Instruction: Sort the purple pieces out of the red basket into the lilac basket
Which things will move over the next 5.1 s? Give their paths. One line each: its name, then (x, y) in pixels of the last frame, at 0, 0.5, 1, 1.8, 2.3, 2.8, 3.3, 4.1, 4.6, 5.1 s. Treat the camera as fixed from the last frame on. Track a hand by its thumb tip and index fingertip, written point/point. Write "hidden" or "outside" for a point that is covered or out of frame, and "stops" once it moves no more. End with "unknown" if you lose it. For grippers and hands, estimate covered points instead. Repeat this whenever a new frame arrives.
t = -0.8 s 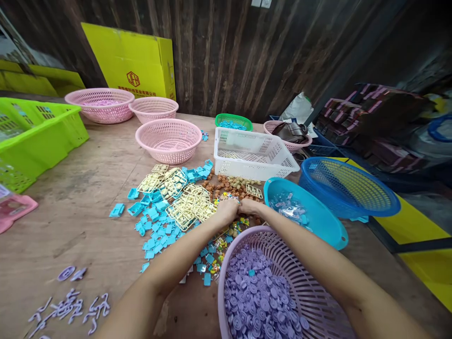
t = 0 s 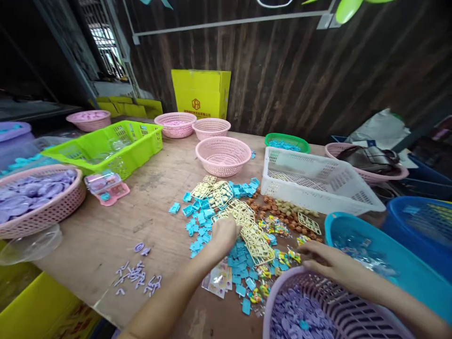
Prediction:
bunch of cream plastic frames: (246, 228) (247, 230) (246, 223) (251, 223) (258, 218) (261, 218) (261, 218) (262, 216) (259, 215) hidden
pile of blue plastic tiles: (222, 247) (217, 252) (213, 244) (206, 244) (213, 240) stops
left hand: (242, 229)/(234, 222) (210, 224)/(212, 220) (199, 210)/(200, 211) (177, 250)/(172, 267) (192, 234)/(189, 230) (187, 232)/(183, 231) (195, 235)/(198, 236) (233, 272)/(247, 259) (230, 279)/(244, 266) (242, 301)/(257, 283)
right hand: (300, 261)/(291, 251) (274, 230)/(266, 230) (247, 242)/(232, 234) (214, 236)/(209, 234) (254, 224)/(249, 228) (242, 235)/(238, 234) (230, 241)/(229, 239) (275, 242)/(263, 239) (265, 236)/(265, 234) unknown

